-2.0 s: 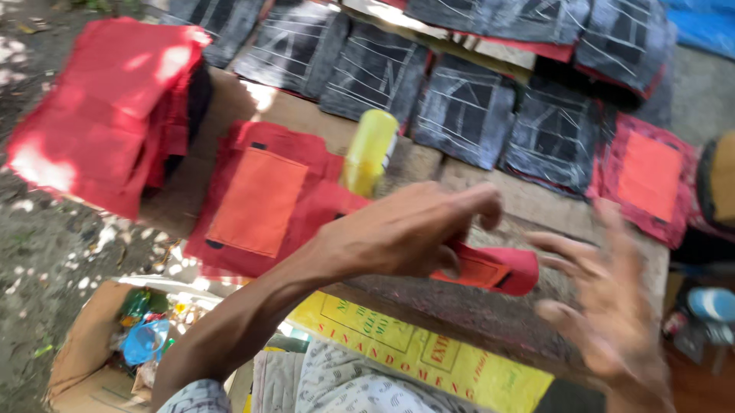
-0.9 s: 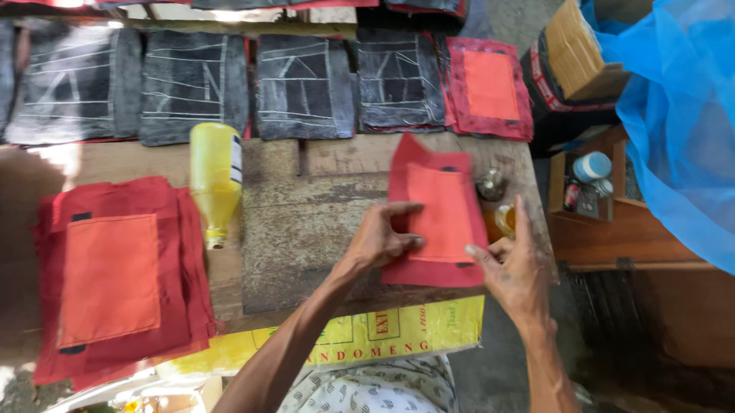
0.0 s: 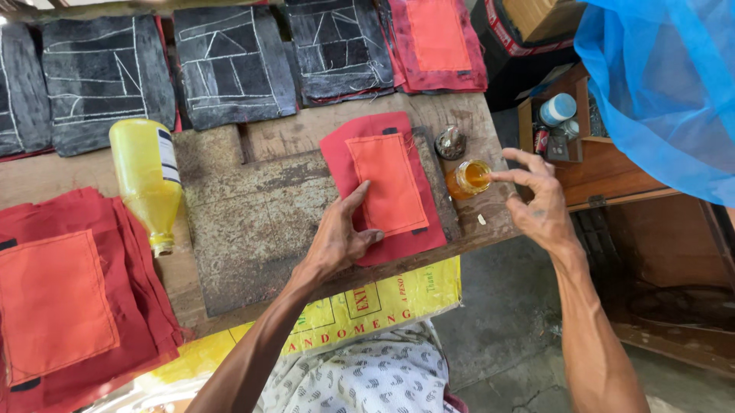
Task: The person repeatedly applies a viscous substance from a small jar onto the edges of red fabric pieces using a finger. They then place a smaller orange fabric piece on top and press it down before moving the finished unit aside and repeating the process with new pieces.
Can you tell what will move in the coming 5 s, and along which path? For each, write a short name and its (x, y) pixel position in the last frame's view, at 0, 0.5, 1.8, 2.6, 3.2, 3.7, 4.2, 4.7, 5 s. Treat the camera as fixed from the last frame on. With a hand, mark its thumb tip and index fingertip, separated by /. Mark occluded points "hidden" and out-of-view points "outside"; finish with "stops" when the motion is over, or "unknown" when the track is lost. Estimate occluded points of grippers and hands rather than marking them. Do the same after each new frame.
left hand: (381, 234)/(364, 179) (381, 238)/(363, 180) (362, 237)/(349, 171) (352, 222)/(340, 161) (354, 220)/(335, 158) (354, 216)/(345, 165) stops
right hand: (513, 199)/(490, 174) (511, 194)/(487, 169) (405, 308)/(394, 249) (393, 296)/(375, 239) (395, 304)/(360, 257) (520, 197)/(495, 178) (493, 233)/(479, 212) (409, 299)/(408, 236) (434, 275)/(435, 213)

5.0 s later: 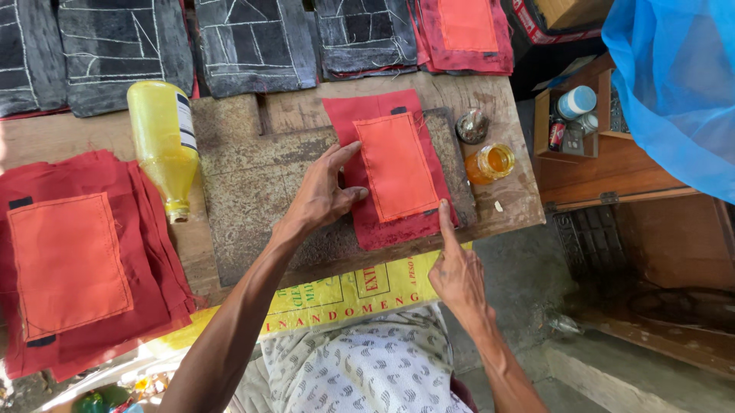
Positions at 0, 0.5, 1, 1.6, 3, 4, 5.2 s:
red fabric piece with orange patch: (395, 168) (403, 168) (402, 167) (403, 165) (401, 167) (376, 187) (375, 191)
left hand: (365, 192)/(356, 138) (363, 103)/(379, 88) (368, 107)/(390, 108) (385, 107)/(392, 110) (370, 204)/(357, 129) (348, 235)/(325, 168) (317, 194)/(309, 162)
right hand: (440, 259)/(446, 197) (449, 274)/(427, 219) (445, 270)/(437, 207) (434, 264)/(422, 204) (527, 180)/(505, 150) (423, 286)/(434, 221) (372, 290)/(363, 221)

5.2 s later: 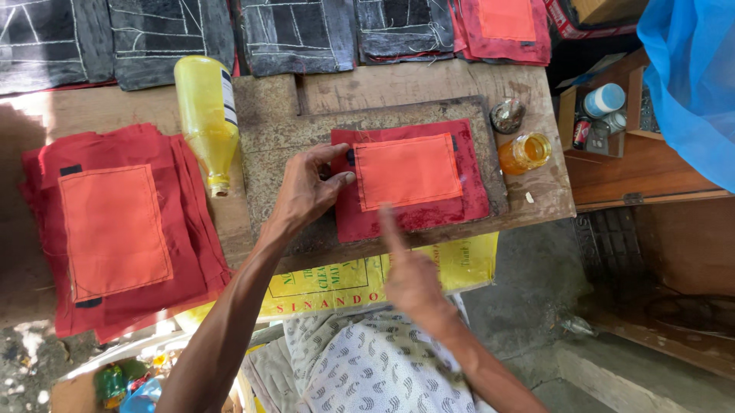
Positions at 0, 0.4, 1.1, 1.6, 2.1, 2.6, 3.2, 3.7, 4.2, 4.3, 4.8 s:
red fabric piece with orange patch: (408, 176) (408, 177) (411, 180) (413, 176) (411, 172) (410, 176) (408, 177) (427, 125) (488, 97) (485, 123) (437, 156)
left hand: (351, 174)/(345, 143) (352, 175)/(346, 142) (378, 154)/(380, 139) (394, 147)/(401, 145) (393, 143)/(400, 142) (393, 146)/(404, 143) (392, 147)/(405, 148) (395, 129)/(428, 116) (462, 160)/(490, 73) (453, 168)/(463, 93) (416, 204)/(409, 132)
right hand: (397, 273)/(393, 204) (397, 281)/(369, 223) (564, 188)/(541, 163) (512, 215)/(506, 190) (443, 256)/(451, 192) (381, 274)/(344, 224) (488, 267)/(474, 212) (569, 180)/(545, 157) (567, 170)/(545, 140) (565, 181)/(544, 148) (582, 219)/(575, 180)

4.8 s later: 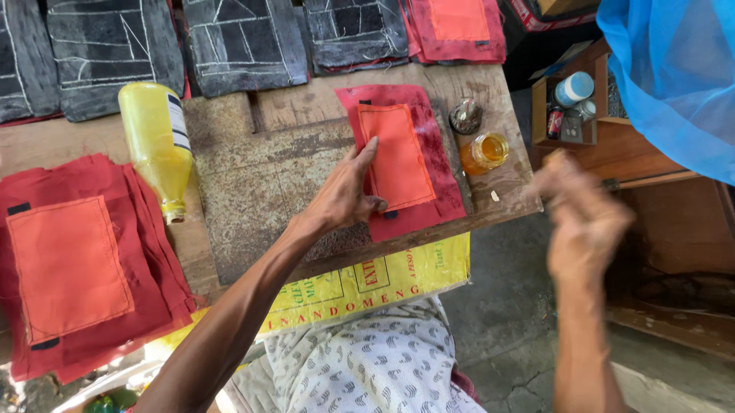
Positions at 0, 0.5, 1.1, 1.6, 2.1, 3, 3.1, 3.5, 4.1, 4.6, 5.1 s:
red fabric piece with orange patch: (400, 158) (400, 155) (399, 153) (399, 159) (399, 157) (406, 154) (402, 160) (400, 160) (396, 105) (383, 189) (380, 186)
left hand: (383, 209)/(370, 137) (381, 214)/(371, 134) (365, 183)/(368, 132) (366, 185)/(368, 133) (364, 184)/(366, 134) (385, 117)/(370, 57) (390, 105)/(390, 54) (392, 112)/(406, 114) (356, 123)/(376, 65) (352, 220)/(337, 171) (347, 224)/(336, 167)
right hand: (546, 211)/(534, 173) (437, 275)/(447, 213) (417, 267)/(416, 210) (412, 260)/(408, 201) (406, 281)/(380, 222) (474, 266)/(458, 208) (477, 268)/(453, 215) (524, 172)/(500, 151) (530, 178)/(510, 144) (536, 185)/(517, 165) (424, 275)/(438, 216)

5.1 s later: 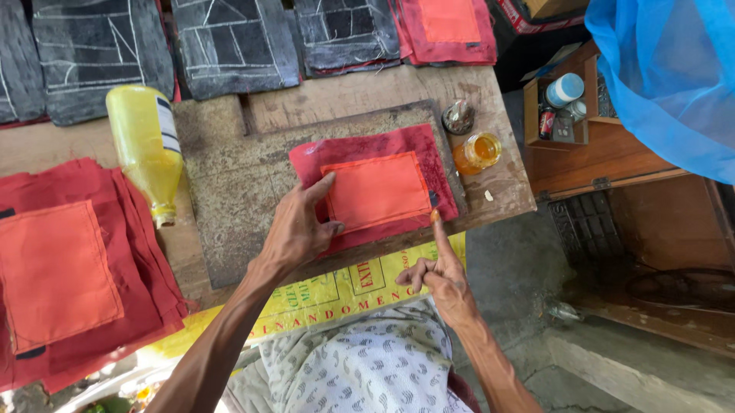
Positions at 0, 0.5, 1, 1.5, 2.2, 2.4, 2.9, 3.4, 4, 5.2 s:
red fabric piece with orange patch: (374, 189) (375, 189) (378, 185) (379, 185) (376, 190) (378, 193) (379, 190) (377, 197) (382, 171) (360, 5)
left hand: (342, 228)/(330, 171) (332, 207)/(326, 177) (318, 182)/(304, 164) (316, 183)/(299, 163) (317, 182)/(289, 147) (316, 182)/(275, 135) (291, 159)/(274, 136) (326, 186)/(263, 136) (359, 160)/(306, 91) (306, 245)/(263, 215)
right hand: (421, 277)/(433, 217) (415, 273)/(427, 212) (370, 291)/(354, 228) (354, 289)/(334, 220) (392, 297)/(371, 239) (429, 278)/(429, 215) (447, 275)/(429, 214) (334, 314)/(307, 255) (436, 273)/(438, 225) (376, 1)/outside

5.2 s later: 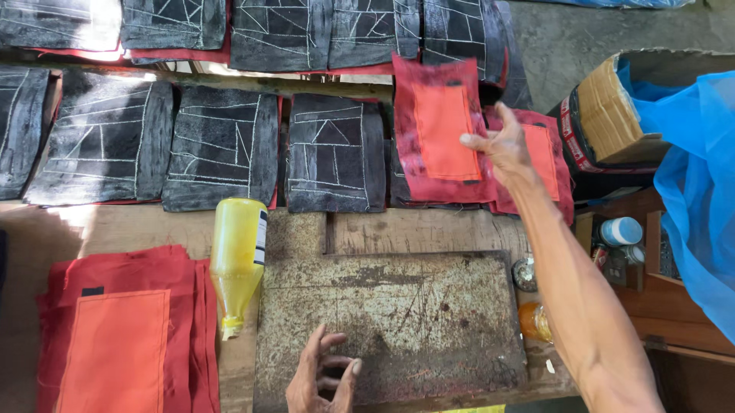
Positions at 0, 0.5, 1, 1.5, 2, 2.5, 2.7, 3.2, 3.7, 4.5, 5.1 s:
red fabric piece with orange patch: (443, 132) (443, 147) (446, 147) (445, 146) (424, 138) stops
red fabric piece with orange patch: (117, 361) (117, 361) (117, 361) (117, 361) (117, 361) (102, 350) (105, 350) (102, 343) (106, 349) outside (375, 340)
left hand: (353, 360)/(318, 319) (446, 263)/(445, 231) (454, 185)/(447, 172) (457, 188)/(446, 175) (379, 265)/(375, 246) (141, 355)/(136, 361) (117, 355)/(117, 360) (49, 353)/(65, 350) (147, 349)/(133, 345) outside (369, 395)/(372, 369)
right hand: (464, 141)/(498, 100) (462, 151)/(500, 112) (462, 151)/(499, 109) (518, 121)/(550, 83) (490, 136)/(502, 100) (354, 335)/(368, 285) (354, 334)/(365, 285) (353, 335)/(360, 288) (348, 333)/(353, 285) (165, 391)/(128, 336) (422, 306)/(426, 248)

